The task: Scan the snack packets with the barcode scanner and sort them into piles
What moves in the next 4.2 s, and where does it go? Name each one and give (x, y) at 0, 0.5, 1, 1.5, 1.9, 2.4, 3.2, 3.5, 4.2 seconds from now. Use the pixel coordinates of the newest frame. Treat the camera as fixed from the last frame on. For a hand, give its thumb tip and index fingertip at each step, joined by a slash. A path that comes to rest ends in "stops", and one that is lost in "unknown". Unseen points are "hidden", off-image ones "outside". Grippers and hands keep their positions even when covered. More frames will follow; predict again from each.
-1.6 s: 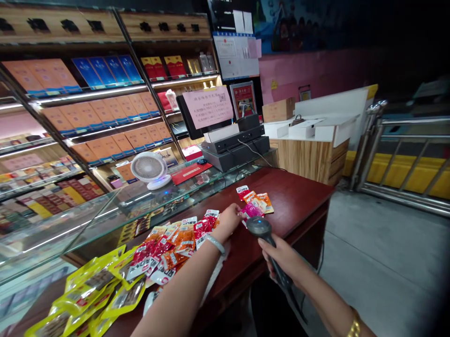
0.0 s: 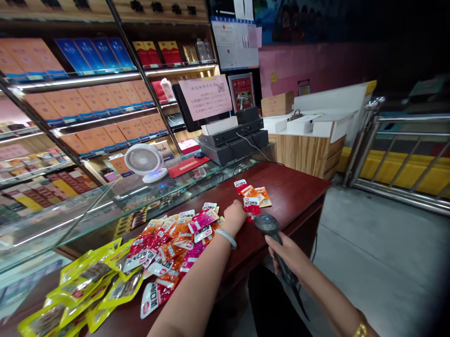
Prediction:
gray barcode scanner: (276, 243) (255, 248) (231, 238) (249, 225) (248, 222) (246, 230) (256, 230) (267, 229) (267, 232)
red and white snack packet: (252, 207) (231, 213) (202, 234) hidden hidden hidden hidden hidden hidden
orange snack packet: (264, 197) (264, 197) (264, 197) (264, 197) (264, 197) (264, 197) (264, 197) (264, 197) (243, 200)
left hand: (250, 214)/(241, 208) (228, 216)/(225, 218) (190, 222)/(184, 215) (246, 194)/(239, 191) (243, 195)/(236, 190) unknown
right hand: (264, 236)/(270, 243) (245, 243)/(251, 248) (220, 233)/(227, 236) (240, 222)/(244, 226) (240, 219)/(243, 223) (238, 229)/(241, 231) (247, 229)/(251, 231) (258, 228)/(260, 228) (258, 231)/(261, 234)

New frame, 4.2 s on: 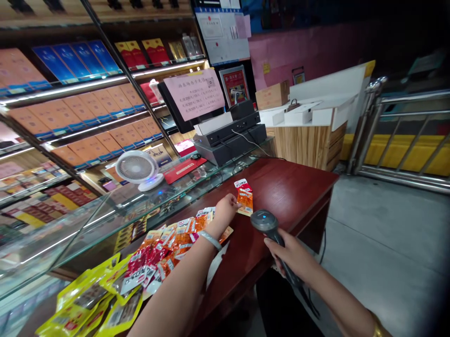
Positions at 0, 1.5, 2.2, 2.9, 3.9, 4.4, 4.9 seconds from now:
gray barcode scanner: (274, 239) (244, 237) (247, 241) (223, 264) (222, 264) (223, 268) (221, 264)
orange snack packet: (245, 202) hidden (220, 236) stops
red and white snack packet: (243, 185) (243, 187) (217, 201) (195, 223) (187, 233) (184, 238) (184, 238)
left hand: (239, 206)/(236, 204) (242, 188)/(232, 187) (217, 202)/(207, 194) (191, 227)/(179, 220) (169, 240)/(164, 224) unknown
right hand: (263, 239)/(267, 241) (234, 238)/(236, 237) (235, 241)/(240, 242) (213, 266)/(219, 266) (210, 266)/(219, 262) (211, 271)/(219, 265) (212, 271)/(218, 266)

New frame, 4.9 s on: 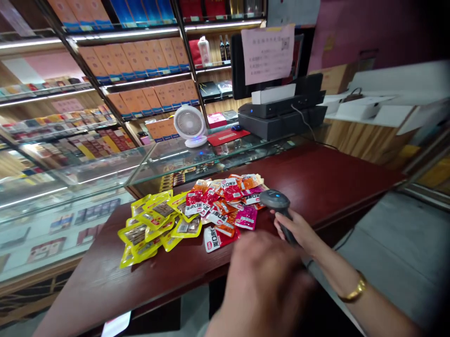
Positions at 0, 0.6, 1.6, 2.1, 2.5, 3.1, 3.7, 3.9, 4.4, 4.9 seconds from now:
gray barcode scanner: (282, 213) (302, 228) (328, 216) (326, 219) (323, 220) (320, 222) (320, 226) (317, 225) (325, 216) (313, 214)
orange snack packet: (270, 195) (270, 195) (275, 192) (277, 190) (279, 200) (286, 208) (282, 203) (284, 201) (307, 179) (307, 179)
magenta snack packet: (246, 217) (256, 217) (316, 192) (361, 169) stops
right hand: (276, 214)/(274, 215) (294, 226)/(292, 229) (327, 210)/(314, 214) (323, 212)/(312, 215) (319, 214)/(309, 217) (317, 217)/(309, 220) (318, 221)/(308, 226) (316, 220)/(306, 225) (323, 209)/(313, 214) (310, 208)/(304, 215)

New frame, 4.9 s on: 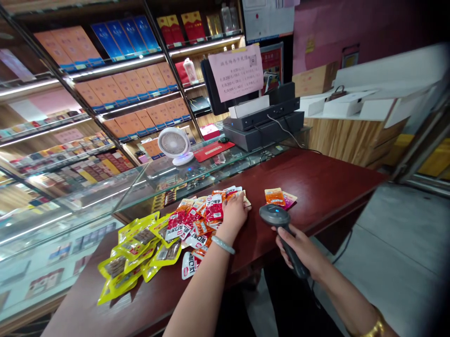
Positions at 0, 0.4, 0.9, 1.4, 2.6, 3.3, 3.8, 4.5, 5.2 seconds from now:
gray barcode scanner: (283, 232) (285, 237) (286, 239) (282, 243) (289, 225) (281, 226) (280, 227) (257, 220) (252, 226)
magenta snack packet: (239, 209) (239, 209) (239, 209) (247, 223) (249, 216) (252, 205) (272, 185) stops
orange snack packet: (234, 196) (234, 196) (234, 196) (241, 208) (266, 185) (263, 184) (263, 184) (263, 184) hidden
orange snack packet: hidden hidden hidden hidden hidden hidden (224, 199) (229, 199) (226, 185)
left hand: (250, 207)/(245, 194) (242, 206)/(235, 195) (240, 212)/(231, 202) (243, 215)/(234, 203) (261, 189)/(258, 181) (247, 207)/(245, 201) (256, 197)/(252, 183) (229, 203)/(223, 198) (220, 187)/(220, 181)
right hand: (277, 227)/(276, 232) (279, 230)/(279, 237) (281, 235)/(281, 242) (276, 237)/(276, 243) (284, 218)/(278, 220) (276, 220)/(276, 228) (275, 220)/(275, 227) (257, 219)/(254, 222) (254, 222)/(246, 222)

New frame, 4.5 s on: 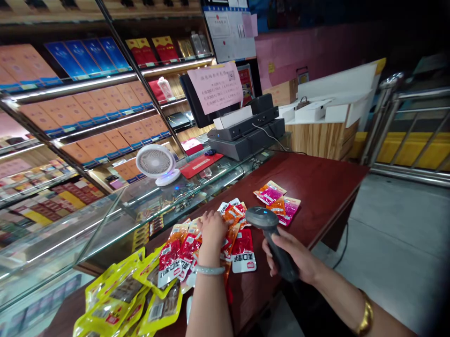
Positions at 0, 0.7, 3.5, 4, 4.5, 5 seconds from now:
gray barcode scanner: (271, 236) (266, 244) (276, 237) (295, 230) (309, 224) (291, 227)
magenta snack packet: (288, 211) (288, 211) (288, 211) (288, 211) (294, 208) (302, 204)
orange snack packet: (230, 215) (224, 200) (258, 195) stops
left hand: (230, 221)/(222, 216) (218, 204)/(216, 197) (254, 219)/(246, 200) (266, 221)/(268, 223) unknown
right hand: (271, 234)/(268, 238) (268, 239)/(258, 241) (277, 235)/(266, 231) (296, 226)/(281, 223) (311, 220)/(295, 215) (291, 224)/(279, 223)

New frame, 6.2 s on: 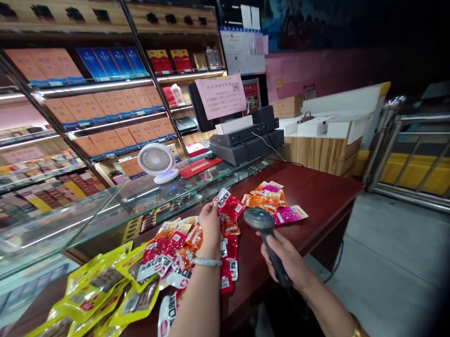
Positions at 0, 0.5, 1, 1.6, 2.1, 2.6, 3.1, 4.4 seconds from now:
red and white snack packet: (229, 204) (254, 206) (254, 206) (254, 206) (254, 206) (254, 206) (254, 206) hidden
red and white snack packet: hidden (231, 217) (229, 214) (233, 201) (251, 199) (253, 195) stops
orange snack packet: hidden hidden hidden hidden (207, 230) hidden hidden (243, 210)
left hand: (218, 200)/(219, 203) (232, 203)/(226, 197) (231, 218)/(218, 203) (229, 206)/(229, 207) (245, 209)/(246, 203) (230, 219)/(228, 218) (233, 218)/(225, 216) (243, 218)/(241, 211)
right hand: (267, 235)/(259, 235) (268, 235)/(260, 233) (266, 236)/(259, 234) (265, 241)/(259, 241) (265, 240)/(258, 238) (265, 239)/(258, 238) (265, 240)/(258, 239) (265, 240)/(263, 243)

